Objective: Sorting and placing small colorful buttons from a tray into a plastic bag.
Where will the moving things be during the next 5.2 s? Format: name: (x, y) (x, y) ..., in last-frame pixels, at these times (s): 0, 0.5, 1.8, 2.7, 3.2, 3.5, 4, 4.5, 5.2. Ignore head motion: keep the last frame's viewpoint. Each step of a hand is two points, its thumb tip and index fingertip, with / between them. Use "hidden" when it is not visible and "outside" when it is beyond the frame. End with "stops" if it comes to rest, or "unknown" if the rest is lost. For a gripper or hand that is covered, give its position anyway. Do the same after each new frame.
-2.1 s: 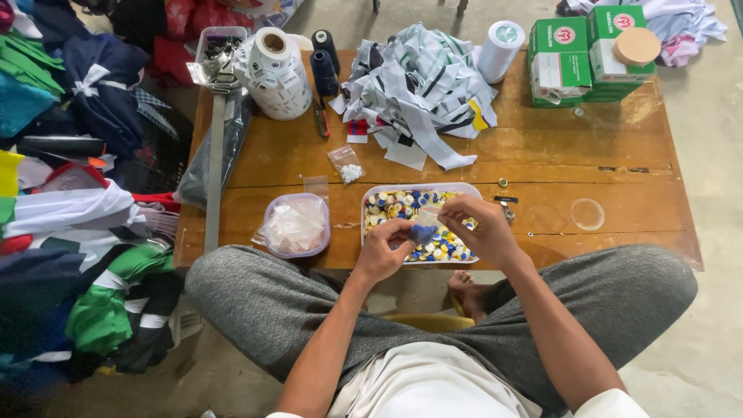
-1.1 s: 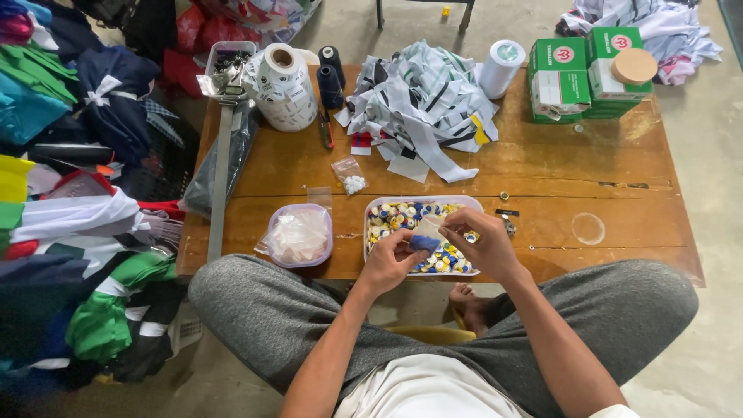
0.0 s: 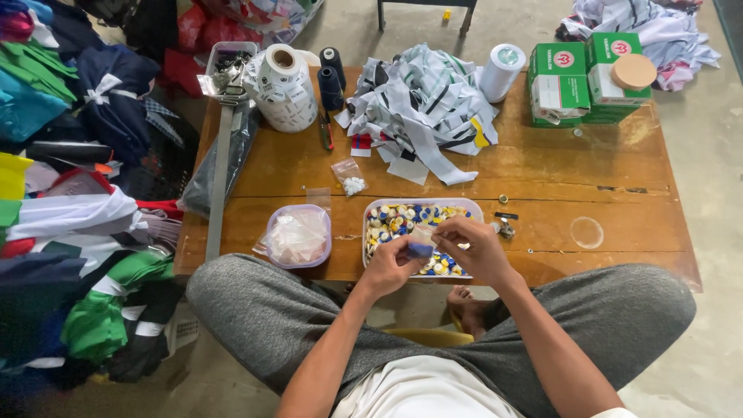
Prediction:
small clear plastic bag of blue buttons: (420, 244) (419, 245) (405, 241) (404, 236) (404, 236) (405, 236) (403, 238) (405, 239) (410, 242)
left hand: (430, 261)/(426, 252) (437, 262)/(426, 248) (426, 249)/(410, 228) (422, 240)/(415, 223) (420, 238)/(415, 226) (421, 238)/(415, 225) (419, 239)/(415, 231) (423, 239)/(417, 228) (433, 247)/(418, 229)
right hand: (436, 239)/(433, 232) (436, 241)/(433, 235) (430, 251)/(422, 238) (454, 216)/(445, 210) (462, 208)/(444, 205) (455, 217)/(444, 202) (430, 241)/(429, 231) (433, 237)/(427, 229) (437, 235)/(440, 231)

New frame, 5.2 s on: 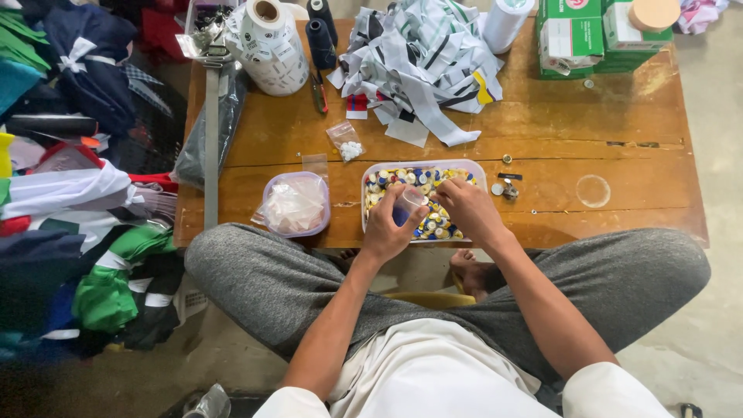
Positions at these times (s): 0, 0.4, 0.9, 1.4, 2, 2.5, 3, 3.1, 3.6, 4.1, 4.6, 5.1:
small clear plastic bag of blue buttons: (407, 206) (410, 206) (421, 216) (417, 212) (415, 212) (411, 208) stops
left hand: (432, 210)/(416, 192) (431, 206)/(417, 199) (443, 226)/(432, 206) (436, 215)/(429, 203) (431, 213)/(424, 202) (429, 210)/(420, 197) stops
right hand: (436, 198)/(439, 193) (434, 195)/(436, 192) (431, 200)/(435, 192) (437, 184)/(434, 178) (430, 212)/(425, 197) (450, 183)/(440, 175) (455, 184)/(440, 168) (457, 191)/(442, 168) (443, 192)/(432, 172) (436, 197)/(433, 189) (440, 188)/(436, 182) (444, 191)/(436, 174)

